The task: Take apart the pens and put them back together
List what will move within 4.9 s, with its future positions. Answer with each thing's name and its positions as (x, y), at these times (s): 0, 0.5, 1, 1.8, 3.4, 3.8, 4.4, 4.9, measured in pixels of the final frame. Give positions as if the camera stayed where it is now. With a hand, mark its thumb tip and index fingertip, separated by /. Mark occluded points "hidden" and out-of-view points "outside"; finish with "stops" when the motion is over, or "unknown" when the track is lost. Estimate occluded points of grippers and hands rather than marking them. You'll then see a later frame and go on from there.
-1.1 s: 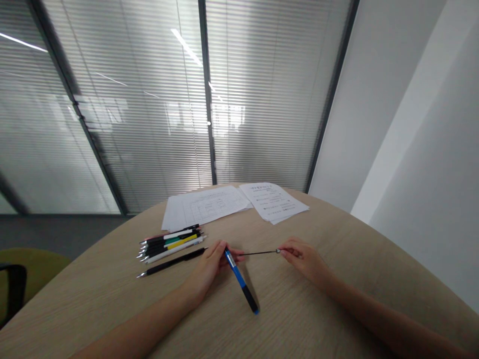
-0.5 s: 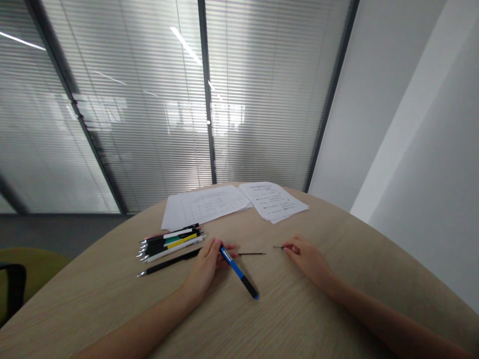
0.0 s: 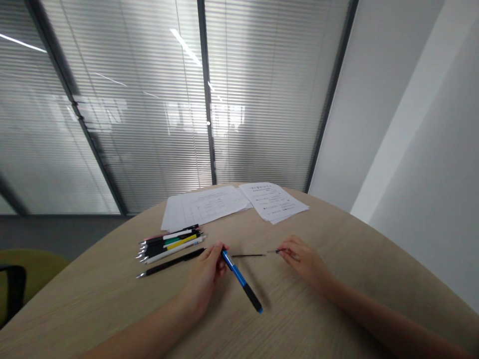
blue pen barrel: (242, 280) (256, 298) (255, 300) (255, 300) (255, 299) (258, 283) (236, 250) (240, 265)
black rubber pen grip: (252, 297) (275, 305) (275, 304) (275, 304) (274, 300) (276, 282) (282, 264) (273, 267)
small metal spring: (271, 251) (270, 252) (267, 260) hidden hidden hidden (236, 265) (236, 265)
left hand: (223, 243)/(228, 251) (232, 282)/(235, 284) (237, 268)/(238, 277) (237, 269)/(238, 273) (242, 307)/(244, 302) unknown
right hand: (283, 252)/(278, 254) (282, 253)/(277, 255) (280, 259)/(274, 260) (279, 258)/(274, 260) (276, 289)/(271, 282) (271, 287)/(269, 284) (276, 268)/(275, 268) (277, 268)/(268, 267)

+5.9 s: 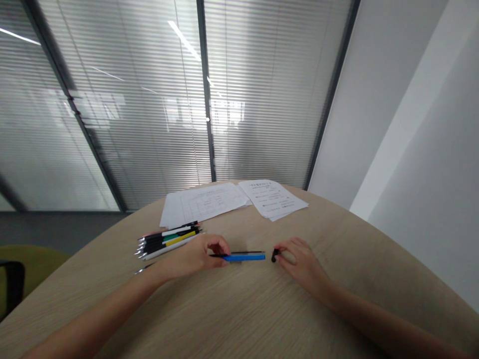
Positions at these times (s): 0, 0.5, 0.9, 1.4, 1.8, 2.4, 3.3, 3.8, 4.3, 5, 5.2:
blue pen barrel: (237, 257) (237, 263) (228, 264) (229, 255) (229, 255) (228, 254) (229, 255) (248, 256) (256, 278) (258, 273) (260, 279)
small white plastic pen insert: hidden hidden hidden hidden (313, 287) (302, 274) (289, 257) stops
left hand: (225, 264)/(226, 259) (225, 267)/(227, 261) (224, 260)/(224, 261) (224, 251)/(230, 237) (223, 251)/(228, 239) (223, 250)/(227, 241) (223, 251)/(226, 248) (234, 253)/(236, 249) (230, 288)/(235, 287) (244, 282)/(255, 273) (251, 285)/(262, 280)
right hand: (280, 255)/(275, 252) (283, 257)/(274, 245) (293, 252)/(281, 236) (289, 255)/(279, 251) (303, 242)/(301, 245) (320, 286)/(315, 295) (296, 256)/(292, 256) (284, 261)/(272, 255) (285, 280)/(285, 280) (283, 276)/(280, 274) (279, 286)/(277, 284)

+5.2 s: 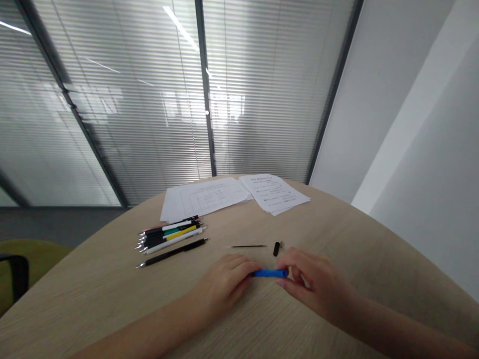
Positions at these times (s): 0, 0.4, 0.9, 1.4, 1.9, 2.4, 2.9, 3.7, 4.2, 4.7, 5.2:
blue pen barrel: (261, 273) (264, 294) (264, 295) (244, 256) (253, 273) (259, 281) (263, 285) (265, 292) (233, 249) (225, 237) (232, 241)
small white plastic pen insert: (290, 251) (290, 251) (290, 251) (290, 249) (291, 266) (298, 263) (296, 273) hidden hidden hidden hidden
left hand: (252, 279)/(263, 274) (254, 294)/(268, 291) (253, 293)/(268, 289) (242, 273)/(248, 267) (246, 287)/(254, 281) (247, 293)/(258, 284) (250, 298)/(262, 290) (252, 304)/(264, 293) (235, 260)/(238, 257) (229, 246)/(231, 242) (232, 253)/(234, 251)
right hand: (281, 280)/(278, 279) (299, 249)/(292, 247) (298, 254)/(288, 247) (293, 248)/(291, 252) (299, 266)/(292, 274) (309, 264)/(286, 260) (306, 273)/(304, 286) (293, 293)/(274, 278) (298, 227)/(289, 225) (286, 234)/(280, 234) (250, 246)/(250, 251)

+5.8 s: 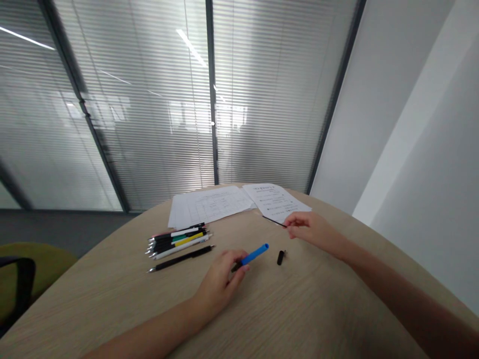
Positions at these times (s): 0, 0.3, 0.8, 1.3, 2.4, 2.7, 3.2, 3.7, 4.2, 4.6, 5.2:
blue pen barrel: (250, 257) (253, 261) (253, 263) (256, 266) (230, 244) (230, 246) (240, 252) (256, 280) stops
thin ink refill: (275, 221) (303, 231) (314, 242) (318, 246) hidden hidden hidden hidden hidden hidden hidden
small metal spring: (245, 262) (245, 262) (245, 262) (245, 262) (245, 262) (248, 257) (253, 248) (287, 271) (280, 275) (276, 273) (281, 271)
left hand: (244, 267)/(248, 262) (244, 270)/(250, 263) (244, 272)/(250, 264) (245, 276)/(253, 269) (234, 256)/(236, 256) (234, 256)/(237, 259) (240, 265)/(243, 266) (248, 290)/(257, 282) stops
right hand: (288, 229)/(284, 231) (317, 230)/(316, 232) (324, 242)/(324, 244) (330, 244)/(333, 250) (272, 278)/(271, 280) (245, 268)/(242, 271) (259, 251)/(251, 253) (300, 269)/(293, 275) (297, 277)/(285, 286) (291, 273)/(280, 281) (291, 270)/(283, 267)

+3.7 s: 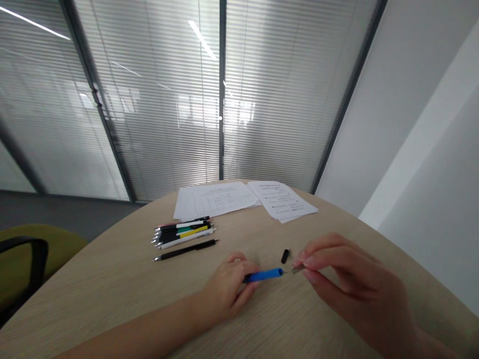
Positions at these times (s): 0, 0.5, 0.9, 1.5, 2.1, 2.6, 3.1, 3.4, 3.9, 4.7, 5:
blue pen barrel: (260, 276) (262, 277) (263, 277) (264, 276) (263, 275) (250, 247) (253, 252) (259, 266) (259, 267) (261, 268) (255, 253)
black rubber pen grip: (285, 256) (285, 256) (285, 256) (285, 256) (285, 256) (285, 256) (286, 241) (293, 241) (289, 249) (273, 261) (262, 243)
small metal spring: (298, 269) (290, 273) (286, 270) (290, 269) (284, 270) (258, 227) (265, 233) (278, 251) hidden hidden hidden
left hand: (252, 285)/(261, 278) (253, 284)/(262, 279) (252, 284)/(262, 279) (254, 284)/(263, 278) (254, 283)/(261, 279) (247, 261)/(250, 263) (252, 265)/(253, 266) (255, 276)/(257, 272) (255, 277)/(259, 274) (256, 278)/(260, 274) (251, 266)/(254, 264)
right hand: (312, 268)/(305, 274) (308, 276)/(297, 285) (301, 272)/(291, 279) (300, 269)/(293, 265) (291, 272)/(281, 264) (295, 252)/(285, 243) (289, 244)/(283, 242) (296, 244)/(286, 237) (294, 251)/(283, 246) (282, 269)/(269, 250) (299, 259)/(285, 244)

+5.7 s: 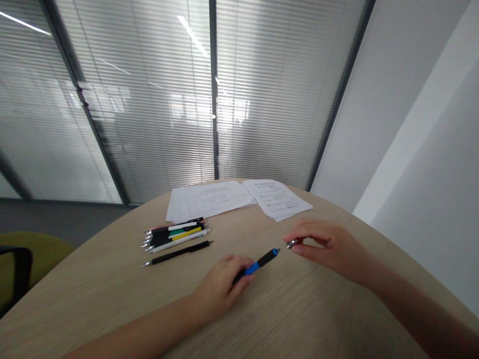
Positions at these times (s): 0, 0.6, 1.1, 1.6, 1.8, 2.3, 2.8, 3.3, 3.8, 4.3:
blue pen barrel: (255, 266) (257, 270) (255, 270) (254, 266) (254, 264) (256, 264) (257, 265) (256, 264) (251, 256) (254, 263)
silver cone pen tip: (291, 243) (284, 256) (282, 257) (281, 254) (281, 253) (282, 258) (283, 262) (280, 262) (274, 249) (276, 260)
left hand: (250, 278)/(254, 273) (250, 279)/(255, 276) (246, 281)/(251, 278) (245, 275)/(249, 271) (244, 274)/(248, 271) (245, 273)/(256, 263) (246, 271)/(254, 269) (245, 271)/(254, 252) (244, 263)/(250, 259) (247, 267)/(253, 265)
right hand: (293, 246)/(282, 245) (285, 258)/(278, 261) (283, 260)/(278, 260) (282, 256)/(275, 257) (282, 255)/(276, 256) (278, 252)/(288, 267) (277, 248)/(292, 283) (275, 248)/(288, 285) (284, 253)/(273, 242) (277, 255)/(282, 267)

